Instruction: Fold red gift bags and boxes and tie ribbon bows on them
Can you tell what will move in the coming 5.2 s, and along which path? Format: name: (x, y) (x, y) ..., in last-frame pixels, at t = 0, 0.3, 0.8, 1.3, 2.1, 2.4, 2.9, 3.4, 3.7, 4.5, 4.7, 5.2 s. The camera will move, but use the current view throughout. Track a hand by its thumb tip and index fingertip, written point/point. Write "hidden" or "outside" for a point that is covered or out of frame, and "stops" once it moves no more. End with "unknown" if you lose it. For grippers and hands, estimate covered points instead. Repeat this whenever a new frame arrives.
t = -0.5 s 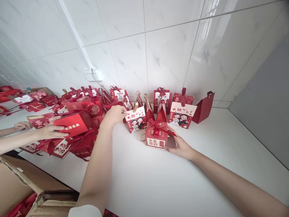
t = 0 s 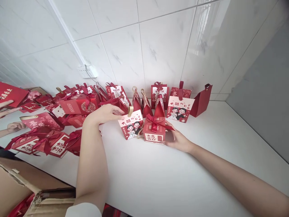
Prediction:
red double-happiness box with gold rope handles: (154, 130) (155, 130) (155, 130) (154, 130) (154, 130) (154, 130) (154, 129) (155, 128) (163, 121) (154, 136) (154, 136) (154, 131)
cartoon couple gift bag with gold tab: (132, 125) (131, 125) (131, 125) (130, 121) (130, 122) (131, 122) (131, 120) (131, 115) (127, 112) stops
left hand: (124, 118)/(125, 116) (129, 116)/(126, 120) (129, 118)/(125, 119) (125, 112)/(127, 109) (128, 114)/(129, 115) (128, 114)/(129, 114) (131, 107)/(131, 110) (127, 100)/(124, 102) (129, 95)/(127, 86) (150, 140)/(156, 120) (149, 140)/(157, 118) (144, 129)/(152, 115)
right hand: (163, 142)/(165, 119) (163, 143)/(165, 119) (163, 142)/(165, 119) (163, 143)/(165, 119) (163, 143)/(165, 119) (164, 143)/(166, 119) (163, 143)/(165, 118) (164, 140)/(165, 118) (173, 125)/(170, 114) (168, 142)/(162, 131) (172, 131)/(166, 124) (166, 135)/(166, 117)

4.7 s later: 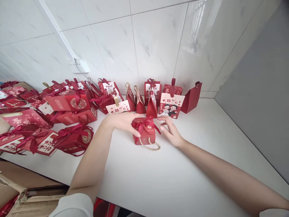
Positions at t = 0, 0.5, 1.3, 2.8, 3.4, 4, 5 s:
red double-happiness box with gold rope handles: (144, 132) (146, 128) (140, 128) (144, 116) (150, 123) (159, 117) (158, 117)
left hand: (139, 137)/(148, 115) (135, 126)/(144, 112) (134, 132)/(142, 117) (132, 111)/(143, 114) (138, 115)/(148, 116) (147, 122)/(154, 115) (150, 126)/(153, 116)
right hand: (162, 127)/(157, 120) (156, 132)/(157, 114) (162, 125)/(161, 119) (165, 119)/(159, 117) (164, 120)/(150, 127) (163, 121)/(163, 111) (162, 122)/(161, 113)

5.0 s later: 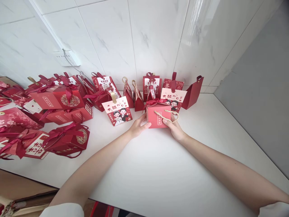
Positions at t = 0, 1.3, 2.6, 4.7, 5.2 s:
red double-happiness box with gold rope handles: (158, 115) (144, 133) (133, 136) outside outside
left hand: (151, 124)/(153, 113) (119, 116)/(121, 117) (97, 133)/(98, 132) outside outside
right hand: (163, 119)/(162, 109) (165, 132)/(166, 133) (165, 116)/(162, 117) (158, 144)/(154, 142) (159, 145)/(155, 143)

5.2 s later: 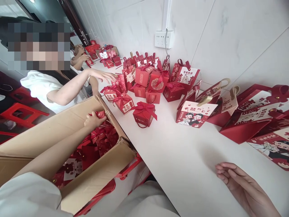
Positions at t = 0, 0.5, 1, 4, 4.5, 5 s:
red double-happiness box with gold rope handles: (100, 116) (97, 116) (93, 116) hidden hidden hidden
right hand: (231, 171)/(222, 164) (232, 173)/(225, 165) (233, 172)/(226, 164) (232, 172)/(226, 165) (230, 170)/(223, 163) (227, 167)/(217, 163)

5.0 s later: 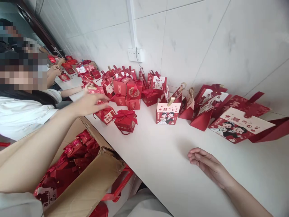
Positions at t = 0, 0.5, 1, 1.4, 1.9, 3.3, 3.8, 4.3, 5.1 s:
dark red faceted box with bow and red cord handle: (126, 121) (154, 133) (186, 160) (190, 158) (191, 158) (189, 150) (191, 150) (191, 149) (190, 148)
left hand: (115, 109)/(116, 102) (152, 136)/(155, 113) (191, 131)/(181, 133) (176, 149)/(169, 148) (178, 143)/(168, 148) (173, 142)/(177, 135) (180, 138)/(178, 141) (180, 135)/(173, 143) (174, 140)/(175, 135)
right hand: (196, 154)/(190, 153) (196, 153)/(190, 153) (202, 149)/(196, 152) (198, 135)/(199, 145) (199, 147)/(204, 152) unknown

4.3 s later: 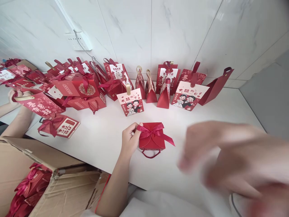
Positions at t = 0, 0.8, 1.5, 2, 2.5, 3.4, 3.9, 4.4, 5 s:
dark red faceted box with bow and red cord handle: (152, 136) (150, 136) (150, 136) (150, 136) (148, 132) (146, 132) (147, 132) (145, 133) (144, 134)
left hand: (142, 126)/(138, 135) (139, 133)/(139, 127) (138, 126)/(135, 135) (137, 130)/(136, 138) (135, 129)/(133, 138) (143, 125)/(142, 123) (146, 127)/(146, 128) (144, 127)/(142, 125) (134, 124)/(133, 128)

